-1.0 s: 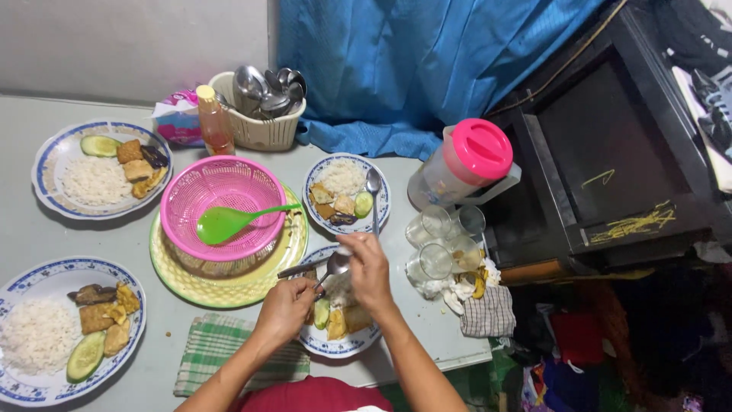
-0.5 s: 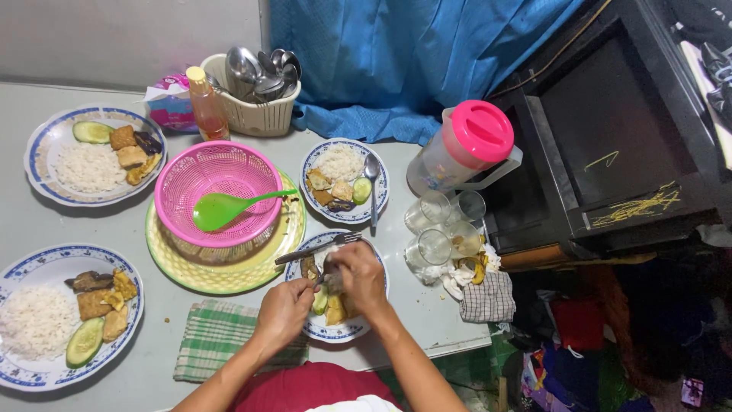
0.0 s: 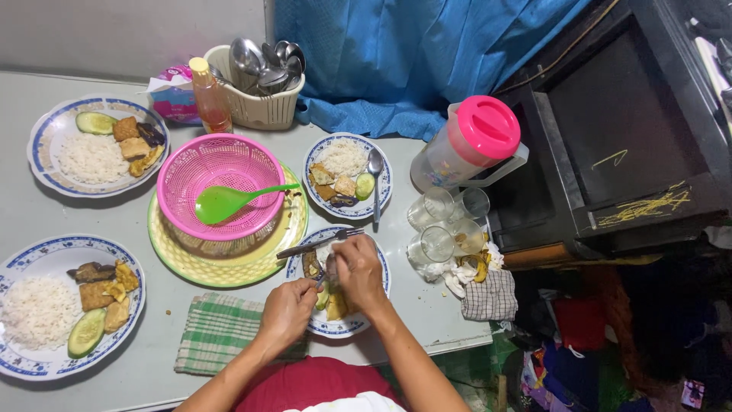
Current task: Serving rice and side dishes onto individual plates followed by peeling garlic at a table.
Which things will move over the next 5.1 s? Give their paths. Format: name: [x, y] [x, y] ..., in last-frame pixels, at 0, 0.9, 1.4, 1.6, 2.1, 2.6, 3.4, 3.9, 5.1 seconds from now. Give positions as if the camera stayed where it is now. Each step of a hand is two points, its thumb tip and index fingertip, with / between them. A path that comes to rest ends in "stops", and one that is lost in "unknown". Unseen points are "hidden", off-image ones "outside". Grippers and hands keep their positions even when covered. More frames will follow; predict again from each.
metal spoon: [321, 276] [320, 271] [320, 257] [326, 258] [324, 255] [315, 262] [219, 267] [114, 259] [35, 165]
small white tissue: [332, 259] [331, 252] [344, 238] [354, 234] [329, 264] [331, 255] [246, 238] [85, 227] [189, 186]
left hand: [311, 292]/[323, 296] [305, 282]/[314, 296] [315, 273]/[318, 280] [311, 271]/[323, 282] [311, 272]/[322, 282] [301, 279]/[312, 291] [204, 295]/[203, 295] [111, 279]/[131, 281] [85, 187]/[58, 157]
right hand: [341, 254]/[335, 247] [338, 254]/[336, 244] [351, 242]/[346, 234] [360, 241]/[357, 232] [334, 264]/[333, 253] [329, 240]/[333, 234] [238, 244]/[245, 231] [93, 248]/[78, 240] [197, 180]/[195, 167]

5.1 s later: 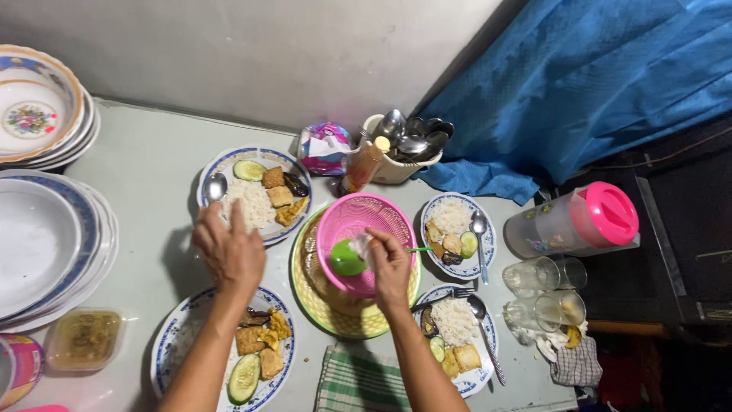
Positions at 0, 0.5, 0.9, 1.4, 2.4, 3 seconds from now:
small white tissue: [361, 244] [415, 212] [461, 185] [411, 278] [400, 295] [402, 301]
metal spoon: hidden [412, 150] [439, 157] [386, 304] [386, 325] [384, 321]
left hand: [252, 231]/[237, 203] [342, 254]/[343, 229] [359, 273]/[358, 244] [376, 318]/[388, 315] [380, 339]/[394, 338] [379, 334]/[381, 317]
right hand: [370, 239]/[368, 226] [407, 182]/[405, 170] [470, 179]/[466, 167] [422, 277]/[417, 264] [406, 293]/[401, 283] [408, 301]/[404, 293]

